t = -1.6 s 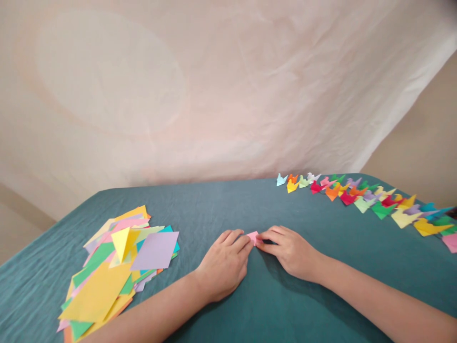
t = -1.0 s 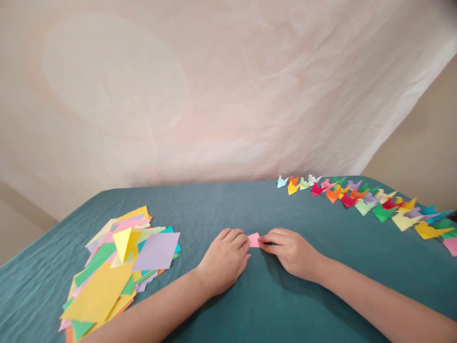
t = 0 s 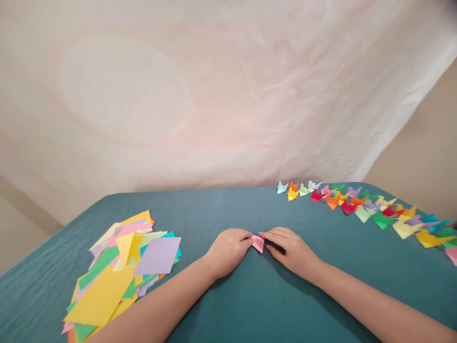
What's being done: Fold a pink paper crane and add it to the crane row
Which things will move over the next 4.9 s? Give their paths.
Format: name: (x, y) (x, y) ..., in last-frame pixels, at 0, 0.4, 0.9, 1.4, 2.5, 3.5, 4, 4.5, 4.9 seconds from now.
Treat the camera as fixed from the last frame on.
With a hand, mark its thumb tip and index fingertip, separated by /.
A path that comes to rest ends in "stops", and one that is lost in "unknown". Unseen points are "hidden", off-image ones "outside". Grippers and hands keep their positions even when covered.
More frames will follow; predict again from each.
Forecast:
left hand: (252, 246)/(255, 243) (251, 244)/(253, 245) (252, 248)/(255, 250) (252, 252)/(256, 247) (257, 252)/(256, 248) (257, 253)/(255, 248) (257, 258)/(255, 247) (252, 262)/(263, 256) (253, 279)/(260, 257)
right hand: (271, 245)/(258, 236) (268, 245)/(258, 234) (266, 251)/(261, 254) (263, 249)/(260, 252) (260, 246)/(262, 250) stops

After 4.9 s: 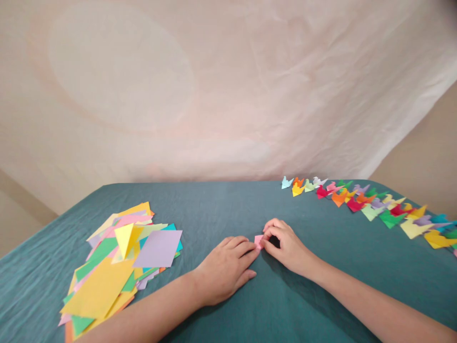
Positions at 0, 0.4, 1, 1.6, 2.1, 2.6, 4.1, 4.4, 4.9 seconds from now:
right hand: (264, 241)/(265, 244) (264, 241)/(265, 244) (264, 240)/(266, 244) (263, 239)/(266, 239) (264, 239)/(266, 234) (267, 238)/(267, 233) (270, 249)/(267, 251) (269, 247)/(265, 252) (268, 249)/(260, 248)

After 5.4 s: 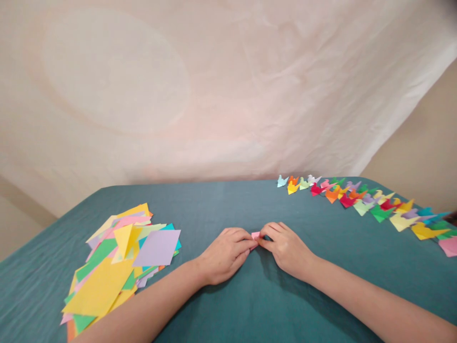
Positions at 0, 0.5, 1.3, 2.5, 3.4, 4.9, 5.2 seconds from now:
left hand: (250, 252)/(263, 249) (246, 259)/(261, 248) (241, 264)/(250, 260) (256, 264)/(261, 247) (255, 265)/(260, 252) (251, 262)/(257, 257) (247, 252)/(255, 254)

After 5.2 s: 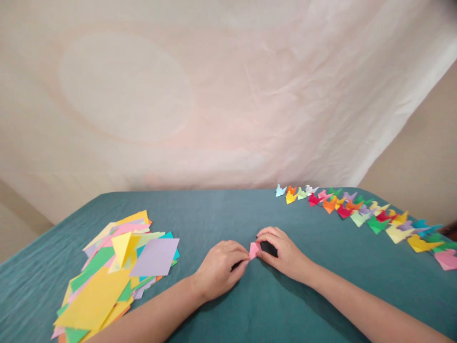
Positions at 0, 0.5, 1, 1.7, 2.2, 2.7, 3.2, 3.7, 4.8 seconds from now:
small pink folded origami paper: (254, 250) (258, 250) (260, 244) (260, 249) (261, 242) (263, 237) (257, 252) (257, 252) (254, 255)
left hand: (247, 263)/(255, 265) (259, 255)/(259, 239) (257, 249)/(257, 253) (259, 254)/(255, 259) (257, 251)/(251, 258) (253, 241)/(253, 252) stops
right hand: (259, 252)/(257, 245) (261, 254)/(261, 247) (264, 247)/(264, 254) (263, 246)/(264, 255) (264, 242)/(263, 250) (267, 235)/(266, 244) (261, 246)/(259, 256) (261, 248)/(261, 252) (260, 250)/(263, 258)

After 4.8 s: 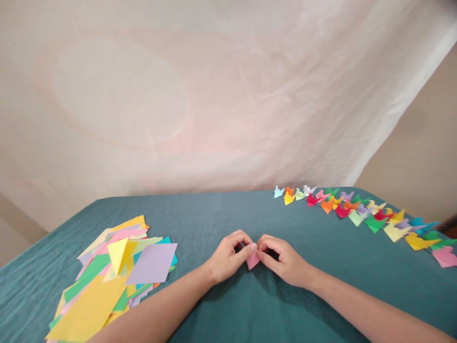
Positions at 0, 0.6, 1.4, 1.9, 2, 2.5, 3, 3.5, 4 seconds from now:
small pink folded origami paper: (253, 258) (258, 246) (255, 253) stops
left hand: (254, 246)/(254, 253) (251, 245)/(251, 250) (247, 249)/(251, 244) (253, 255)/(260, 255) (253, 256)/(260, 255) (257, 261)/(259, 255) stops
right hand: (259, 253)/(262, 261) (265, 242)/(268, 250) (262, 247)/(264, 251) (266, 238)/(273, 248) (270, 237)/(272, 244) (268, 250)/(269, 251) stops

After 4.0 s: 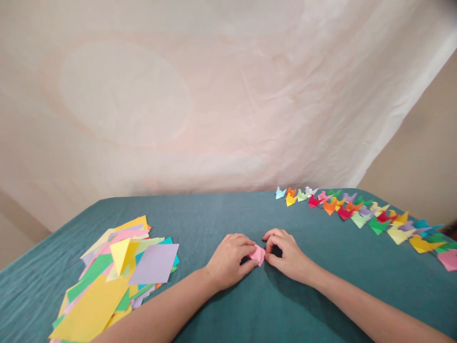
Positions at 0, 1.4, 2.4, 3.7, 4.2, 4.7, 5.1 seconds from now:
left hand: (259, 263)/(261, 255) (262, 265)/(261, 252) (256, 258)/(260, 248) (257, 252)/(259, 248) (255, 253)/(259, 248) (257, 255)/(259, 240) (255, 249)/(258, 242)
right hand: (270, 254)/(270, 255) (266, 254)/(260, 255) (265, 252)/(262, 253) (263, 248)/(259, 246) (260, 249)/(257, 248) stops

